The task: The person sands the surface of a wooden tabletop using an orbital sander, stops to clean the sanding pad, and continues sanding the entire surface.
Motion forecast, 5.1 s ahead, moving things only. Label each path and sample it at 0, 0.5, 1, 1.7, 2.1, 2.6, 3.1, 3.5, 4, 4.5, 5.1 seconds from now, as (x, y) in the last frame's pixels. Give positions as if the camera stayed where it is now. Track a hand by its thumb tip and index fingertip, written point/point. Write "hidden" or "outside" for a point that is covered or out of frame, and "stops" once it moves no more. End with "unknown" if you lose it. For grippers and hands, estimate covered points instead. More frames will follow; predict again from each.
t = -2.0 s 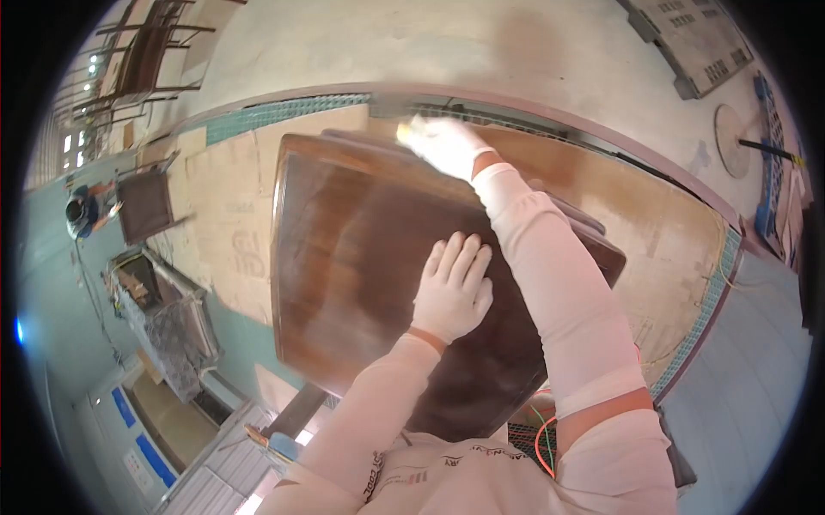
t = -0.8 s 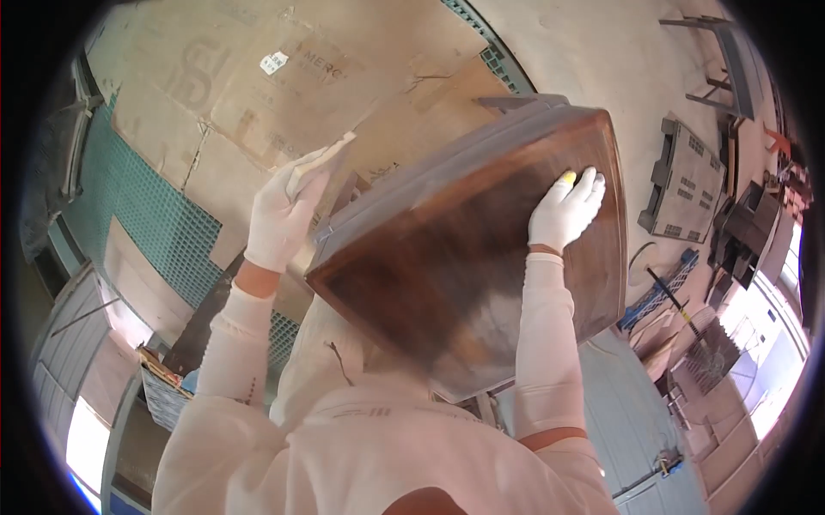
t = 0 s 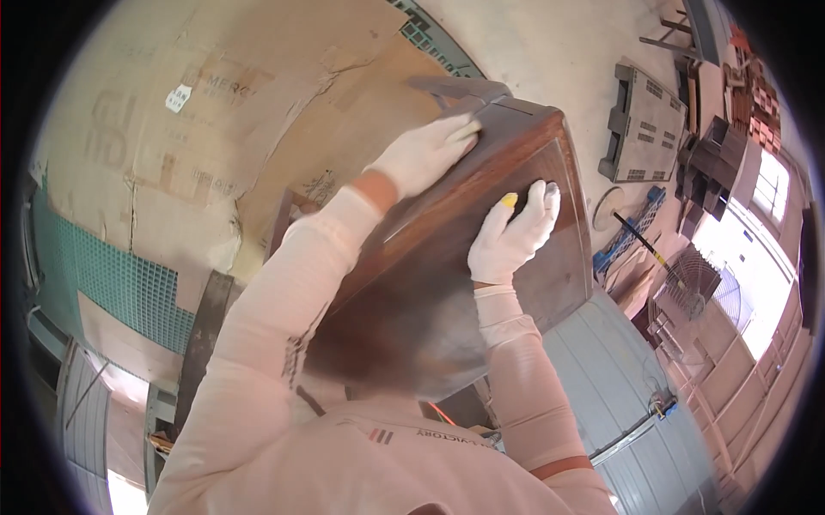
grey square sanding sponge: (464, 130) (401, 154) (475, 75) (258, 311) (272, 276) (322, 211) (258, 278) (270, 284) (276, 278) (262, 293) (311, 253)
left hand: (468, 143)/(472, 125) (399, 163)/(415, 145) (475, 85)/(486, 66) (249, 315)/(264, 290) (266, 283)/(269, 267) (336, 223)/(320, 216) (266, 285)/(261, 283) (275, 290)/(267, 285) (283, 285)/(279, 283) (261, 300)/(260, 291) (308, 269)/(302, 236)
right hand: (506, 201)/(539, 183) (493, 204)/(530, 187) (497, 204)/(532, 186) (524, 188)/(547, 175) unknown

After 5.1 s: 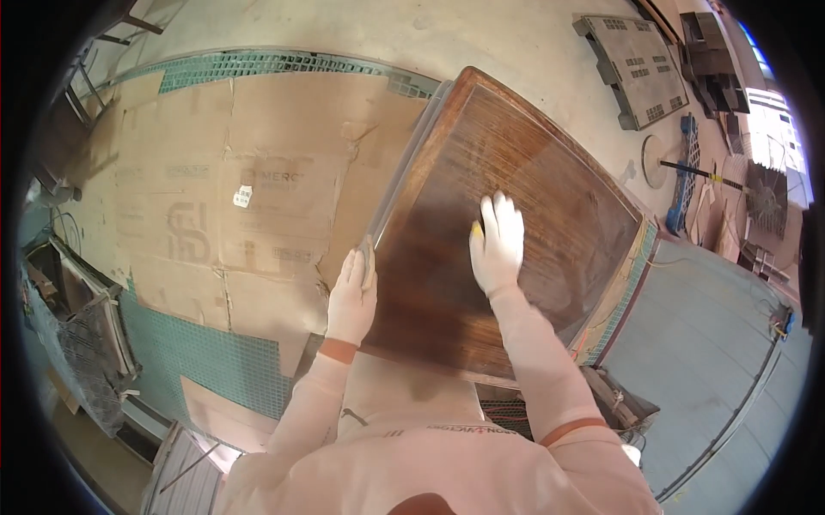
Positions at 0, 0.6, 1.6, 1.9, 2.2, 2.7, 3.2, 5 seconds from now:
grey square sanding sponge: (367, 257) (325, 301) (532, 458) (470, 488) (464, 484) hidden hidden hidden
red and black orbital sander: hidden hidden (540, 486) (540, 486) (540, 486) hidden hidden (475, 329)
left hand: (370, 274)/(359, 250) (325, 309)/(322, 287) (488, 315)/(475, 313) (469, 309)/(457, 304) (434, 266)/(416, 261) (496, 354)/(482, 341) (436, 338)/(426, 328) (437, 326)/(432, 307)
right hand: (474, 229)/(487, 202) (459, 257)/(471, 236) (524, 468)/(522, 462) (463, 493)/(451, 492) (500, 499)/(493, 507) (578, 437)/(576, 442) (572, 421)/(592, 415) (463, 350)/(472, 313)

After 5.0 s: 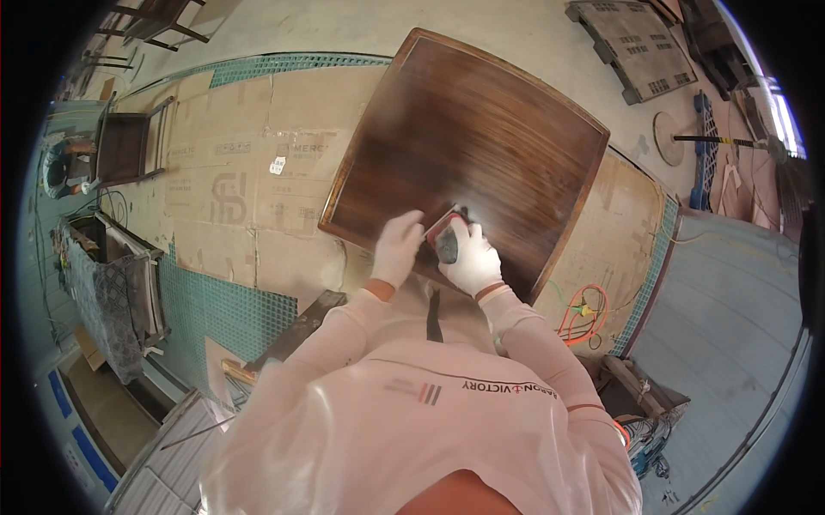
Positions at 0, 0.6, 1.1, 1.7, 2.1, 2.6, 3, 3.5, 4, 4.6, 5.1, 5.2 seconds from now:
red and black orbital sander: (449, 236) (418, 95) (388, 93) (352, 156) (328, 203) (389, 82) (382, 84) (401, 57) (401, 53) (497, 52) (455, 41) (458, 40)
left hand: (413, 230)/(410, 216) (368, 211)/(351, 199) (366, 242)/(345, 239) (378, 239)/(369, 234) (383, 238)/(367, 234) (373, 231)/(350, 215) (374, 190)/(362, 182) (383, 153)/(383, 158) (384, 144)/(384, 147) (381, 144)/(381, 150) (393, 115)/(381, 117) (390, 116)/(379, 118)
right hand: (441, 262)/(446, 222) (412, 102)/(433, 71) (388, 105)/(393, 71) (356, 169)/(351, 137) (341, 202)/(331, 170) (388, 90)/(389, 63) (388, 87)/(390, 58) (399, 58)/(407, 33) (407, 57)/(411, 30) (495, 45)/(523, 33) (449, 32)/(481, 20) (448, 33)/(480, 21)

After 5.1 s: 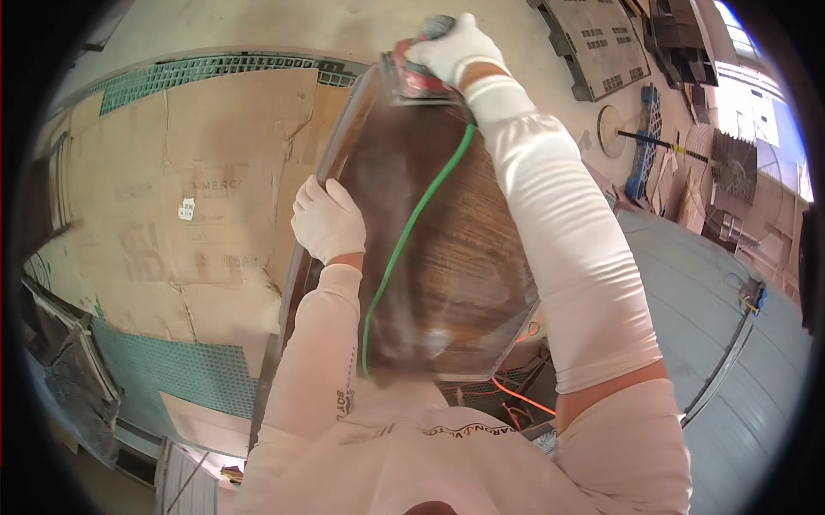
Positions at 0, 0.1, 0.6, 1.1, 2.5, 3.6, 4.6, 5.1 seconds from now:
red and black orbital sander: (420, 67) (426, 67) (577, 189) (569, 182) (579, 210) (560, 267) (517, 326) (476, 389)
left hand: (330, 182)/(311, 179) (326, 182)/(308, 180) (300, 178)/(286, 181) (290, 175)/(277, 180) (411, 192)/(409, 162) (441, 223)/(451, 199) (441, 209)/(451, 189) (442, 205)/(449, 180)
right hand: (417, 57)/(461, 36) (416, 60)/(460, 36) (581, 180)/(605, 176) (579, 175)/(599, 167) (586, 214)/(599, 204) (557, 276)/(571, 264) (517, 337)/(535, 319) (473, 395)/(491, 385)

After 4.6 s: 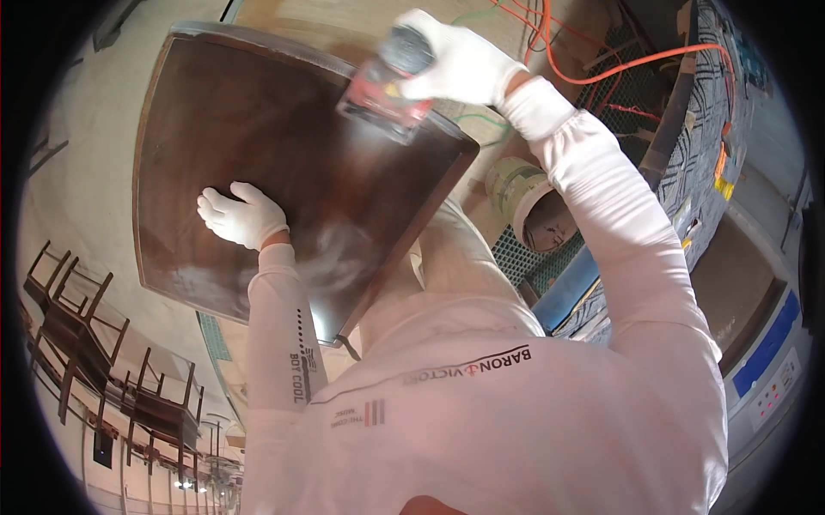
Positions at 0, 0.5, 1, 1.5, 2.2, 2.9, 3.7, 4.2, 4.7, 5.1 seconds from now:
red and black orbital sander: (391, 88) (503, 170) (501, 196) (473, 168) (461, 173) (459, 175) (352, 316) (348, 326) (312, 333) (320, 329)
left hand: (233, 186)/(208, 189) (231, 182)/(205, 185) (267, 210)/(238, 201) (275, 214)/(246, 202) (318, 315)/(301, 306) (378, 329)/(370, 322) (410, 348)/(405, 342) (409, 335)/(404, 328) (416, 337)/(412, 328) (421, 335)/(419, 326)
right hand: (406, 95)/(403, 39) (506, 182)/(522, 137) (503, 201)/(532, 169) (468, 181)/(506, 162) (477, 197)/(468, 162) (489, 191)/(454, 189) (377, 319)/(360, 330) (372, 321)/(341, 327) (321, 333)/(284, 331) (321, 327)/(289, 330)

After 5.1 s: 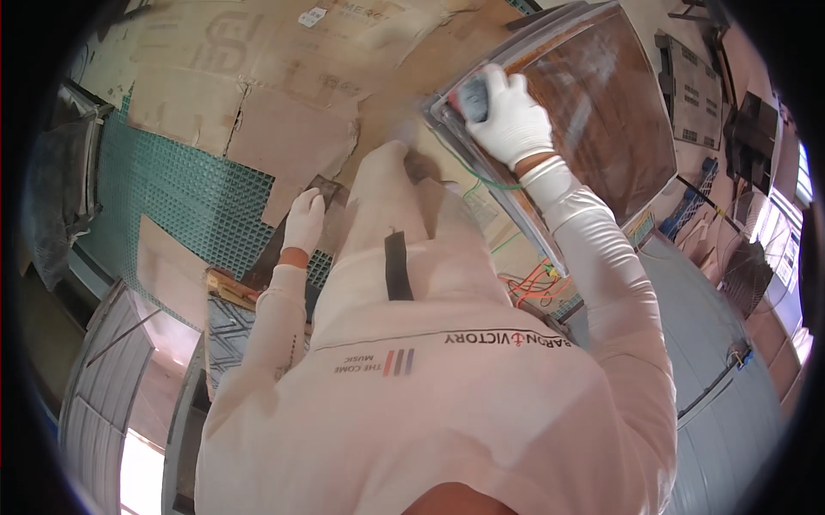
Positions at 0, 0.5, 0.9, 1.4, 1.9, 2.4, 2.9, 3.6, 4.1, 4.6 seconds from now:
red and black orbital sander: (469, 103) (480, 101) (575, 50) (456, 151) (510, 191) (567, 245) (531, 320) (484, 350) (440, 369) (416, 365)
left hand: (319, 197)/(317, 189) (322, 197)/(321, 189) (318, 192)/(317, 186) (452, 169)/(453, 133) (492, 209)/(507, 183) (574, 149)/(581, 142) (577, 353)/(599, 360) (552, 376)/(565, 374) (474, 408)/(472, 418) (471, 398)/(465, 399)
right hand: (479, 111)/(495, 73) (478, 114)/(506, 83) (565, 50)/(603, 43) (448, 185)/(476, 136) (490, 215)/(529, 183) (570, 268)/(583, 258) (533, 344)/(540, 318) (469, 374)/(485, 358) (421, 386)/(438, 379) (395, 385)/(407, 372)

